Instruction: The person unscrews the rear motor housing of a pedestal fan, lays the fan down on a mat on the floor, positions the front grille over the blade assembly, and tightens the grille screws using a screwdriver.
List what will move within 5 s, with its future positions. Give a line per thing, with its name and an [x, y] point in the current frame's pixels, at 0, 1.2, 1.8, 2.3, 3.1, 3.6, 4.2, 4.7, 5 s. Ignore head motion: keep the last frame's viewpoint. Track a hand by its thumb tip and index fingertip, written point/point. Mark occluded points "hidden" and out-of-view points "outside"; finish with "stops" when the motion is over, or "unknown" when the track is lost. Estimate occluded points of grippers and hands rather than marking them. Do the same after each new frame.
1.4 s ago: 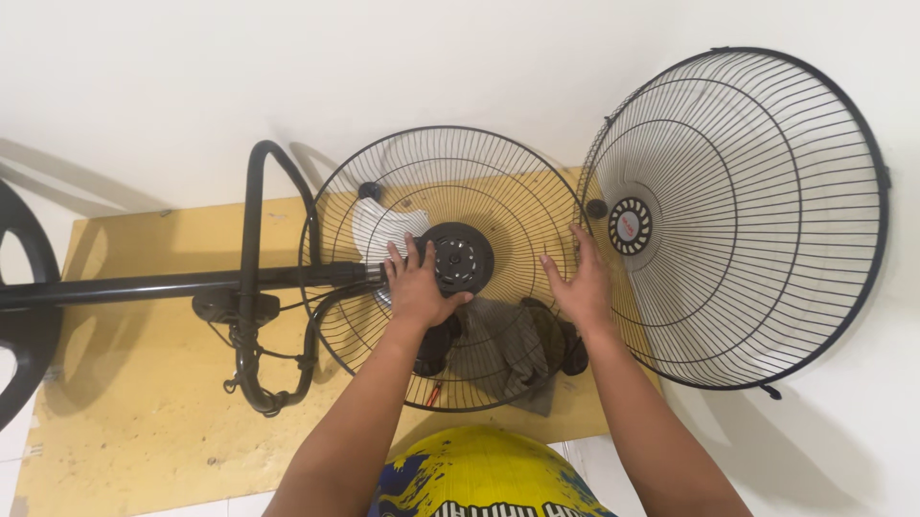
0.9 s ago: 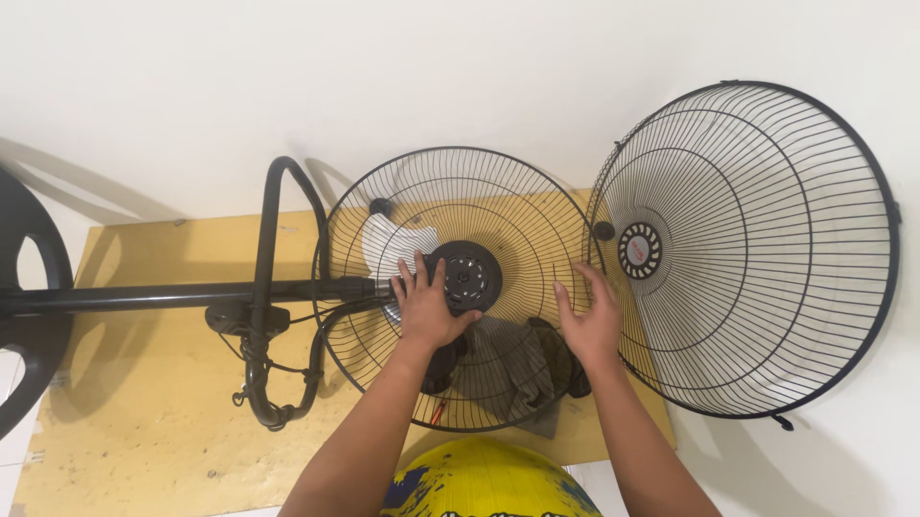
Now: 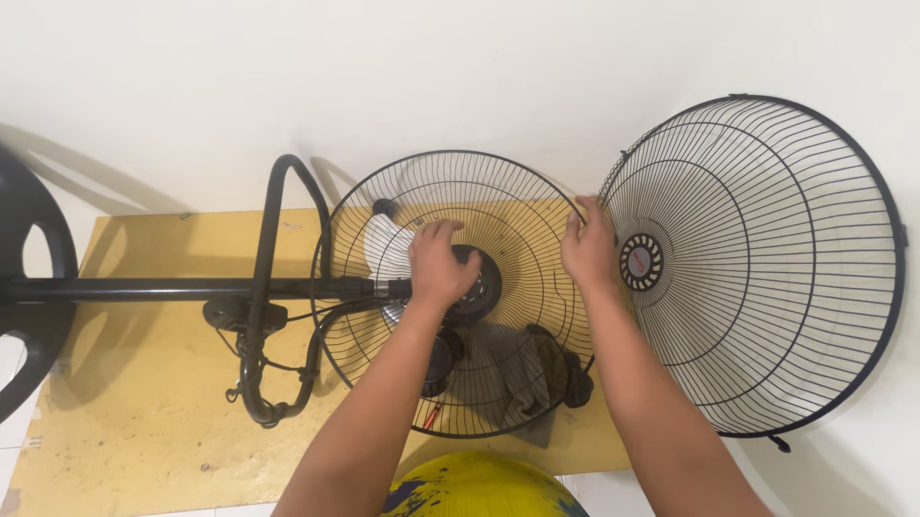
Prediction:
black wire rear fan grille: [456, 292] [460, 302] [448, 313] [448, 306] [445, 307] [450, 310] [452, 312] [458, 305] [458, 305]
small silver screw: hidden hidden hidden hidden hidden hidden [511, 189] [483, 222] [494, 239]
left hand: [475, 256]/[460, 224] [500, 198]/[485, 187] [442, 234]/[426, 220] [442, 242]/[430, 221] [441, 241]/[432, 223] [443, 227]/[435, 215] [450, 280]/[435, 268] [745, 299]/[723, 238] [831, 319]/[823, 184]
right hand: [571, 214]/[579, 198] [564, 164]/[544, 201] [539, 229]/[532, 238] [530, 225]/[522, 239] [512, 247]/[511, 252] [538, 196]/[532, 208] [510, 188]/[508, 185] [485, 224]/[483, 220] [499, 243]/[494, 239]

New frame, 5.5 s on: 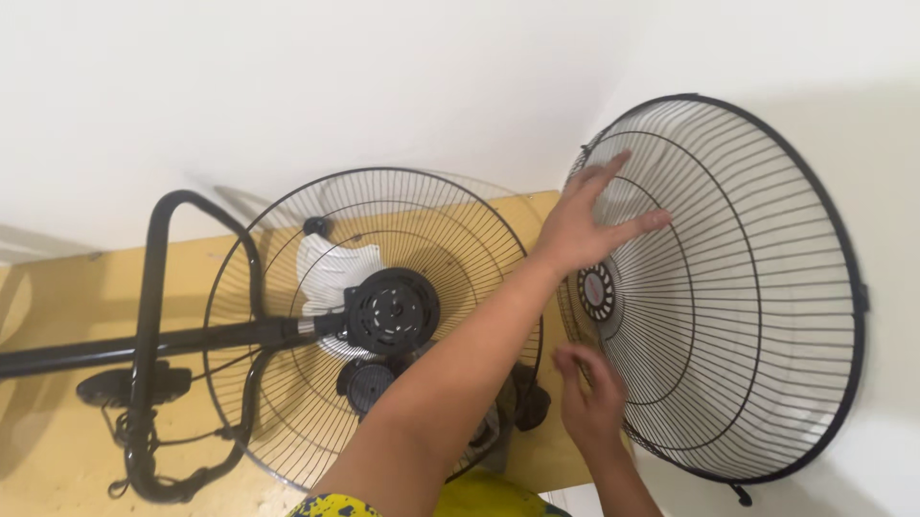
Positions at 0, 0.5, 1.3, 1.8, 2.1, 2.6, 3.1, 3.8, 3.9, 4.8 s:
front fan grille with logo badge: [707, 287] [692, 263] [631, 275] [678, 270] [683, 264] [663, 263] [650, 256] [635, 244] stops
orange-handled screwdriver: [375, 435] [375, 435] [375, 435] [375, 435] [375, 435] [375, 435] [375, 435] [375, 435] [375, 435] [279, 496]
left hand: [665, 224]/[622, 152] [638, 175]/[594, 150] [585, 227]/[531, 163] [684, 224]/[668, 125] [708, 217]/[687, 112] [728, 212]/[663, 106] [720, 191]/[663, 104] [384, 324]/[376, 324] [279, 379]/[281, 386] [389, 412]/[382, 405]
right hand: [563, 360]/[565, 351] [588, 364]/[590, 356] [558, 363]/[559, 358] [618, 443]/[623, 438] [622, 432]/[626, 425] [632, 430]/[616, 419] [607, 413]/[594, 406] [439, 295]/[436, 290] [431, 284]/[429, 278] [427, 285]/[426, 279]

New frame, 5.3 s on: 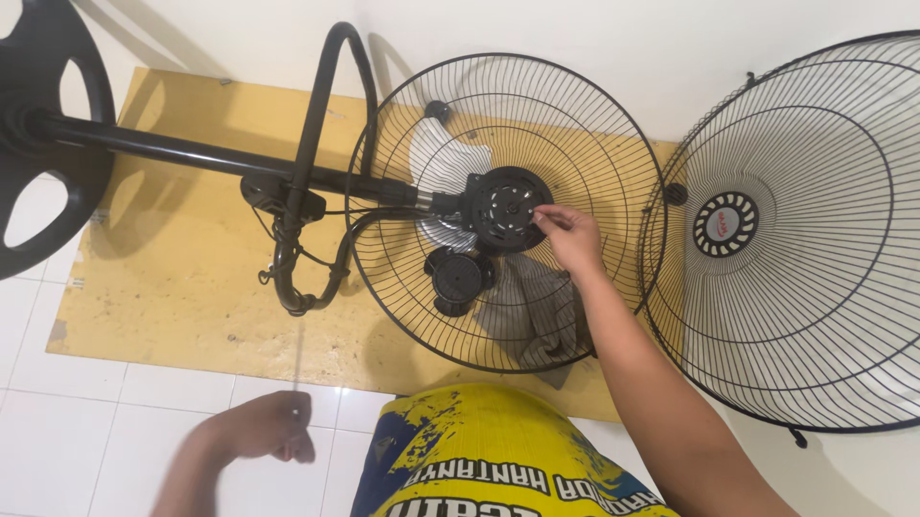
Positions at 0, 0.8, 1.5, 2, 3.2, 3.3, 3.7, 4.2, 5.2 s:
orange-handled screwdriver: [298, 391] [506, 192] [496, 190] [465, 194] [459, 188] [460, 187] [461, 173] [476, 193] [477, 191]
small silver screw: [535, 213] [554, 210] [544, 232] [538, 237] [530, 250] [529, 252] [511, 255] [524, 225] [483, 207]
left hand: [305, 425]/[300, 430] [520, 243]/[500, 187] [502, 246]/[496, 183] [482, 243]/[453, 191] [474, 234]/[456, 180] [473, 232]/[460, 178] [469, 214]/[458, 169] [486, 243]/[459, 187] [474, 238]/[462, 183]
right hand: [537, 217]/[537, 210] [555, 210]/[553, 205] [545, 234]/[545, 228] [538, 240]/[538, 233] [531, 254]/[531, 247] [530, 255]/[530, 249] [511, 258]/[512, 253] [522, 230]/[525, 225] [481, 209]/[482, 206]

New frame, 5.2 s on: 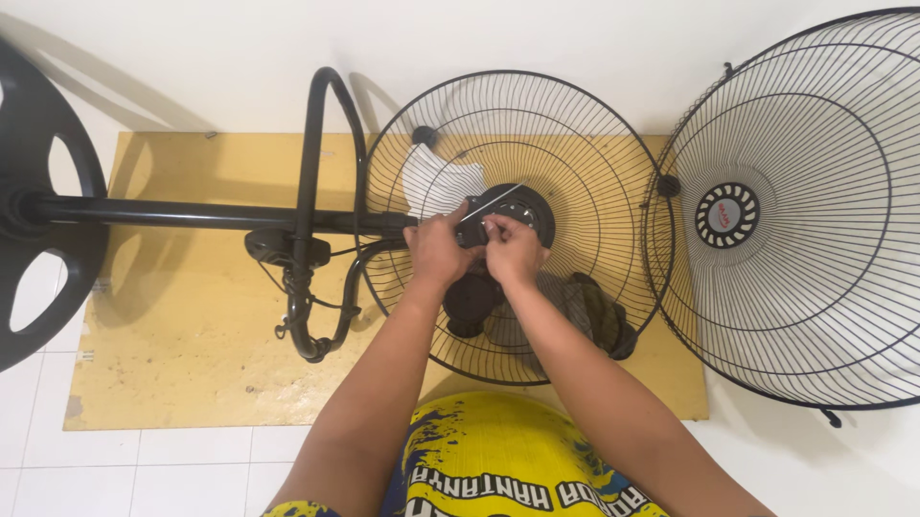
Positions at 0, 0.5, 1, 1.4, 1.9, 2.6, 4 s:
orange-handled screwdriver: [480, 208] [485, 209] [486, 207] [484, 206] [444, 215] [459, 196] [478, 191]
left hand: [483, 254]/[463, 202] [485, 253]/[466, 203] [482, 249]/[467, 202] [484, 251]/[466, 202] [434, 216]/[430, 203] [460, 199]/[452, 189] [474, 196]/[463, 182]

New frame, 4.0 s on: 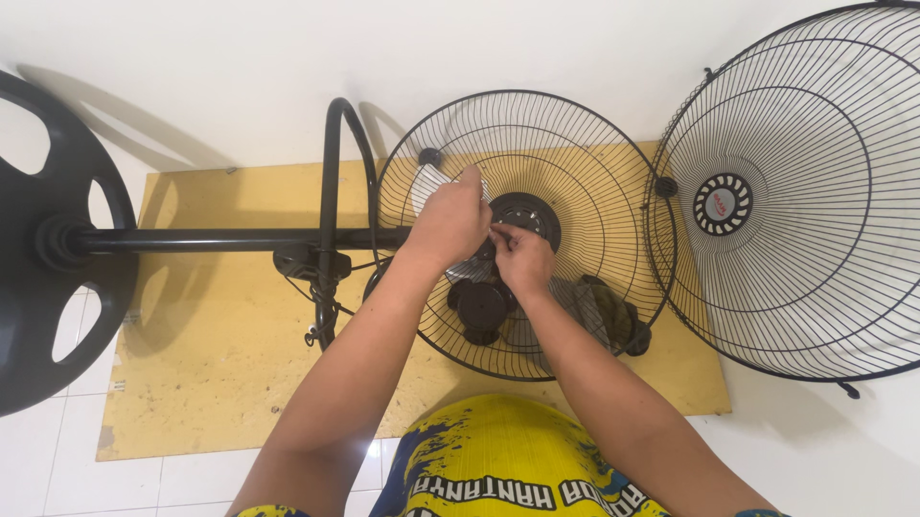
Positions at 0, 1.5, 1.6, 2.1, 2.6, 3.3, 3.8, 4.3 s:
left hand: [481, 203]/[470, 191] [483, 191]/[493, 183] [488, 191]/[494, 183] [498, 183]/[498, 185] [507, 181]/[494, 183] [494, 179]/[482, 183] [489, 195]/[492, 186] [489, 189]/[488, 183]
right hand: [492, 234]/[495, 228] [493, 240]/[497, 228] [492, 239]/[496, 226] [491, 237]/[495, 225] [492, 237]/[498, 226] [491, 238]/[499, 215] [491, 238]/[498, 206] [490, 239]/[497, 206]

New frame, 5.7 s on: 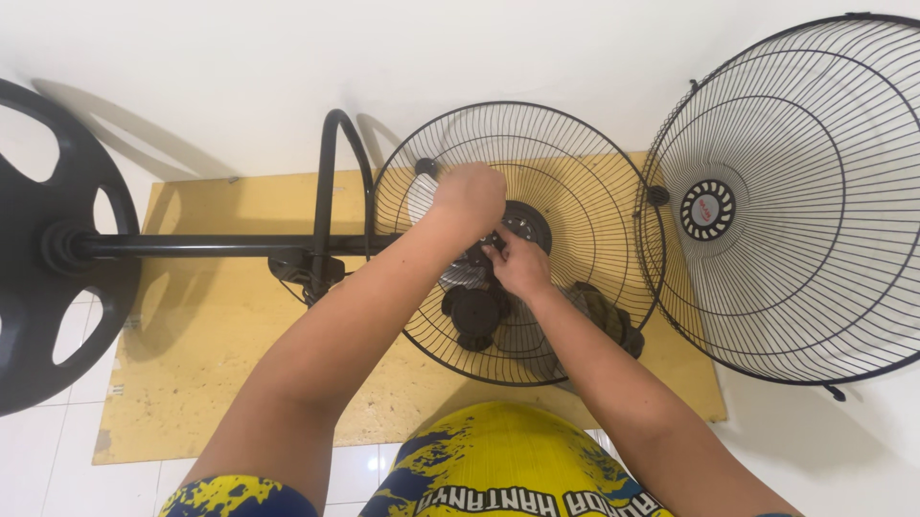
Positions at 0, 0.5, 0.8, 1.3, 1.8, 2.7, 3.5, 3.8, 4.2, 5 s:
orange-handled screwdriver: hidden hidden hidden hidden hidden [405, 242] [501, 197] [514, 205] [524, 210] [524, 215]
left hand: [489, 198]/[487, 200] [499, 218]/[492, 194] [493, 198]/[491, 200] [498, 207]/[484, 207] [475, 202]/[472, 203] [422, 227]/[423, 227] [513, 208]/[492, 207] [525, 215]/[510, 211] [529, 218]/[519, 215] [534, 218]/[523, 215]
right hand: [486, 250]/[494, 222] [487, 250]/[493, 222] [486, 250]/[493, 221] [485, 250]/[492, 227] [486, 248]/[493, 217] [487, 272]/[498, 243] [660, 270]/[650, 289] [632, 340]/[631, 324] [577, 246]/[579, 230] [587, 244]/[584, 242]

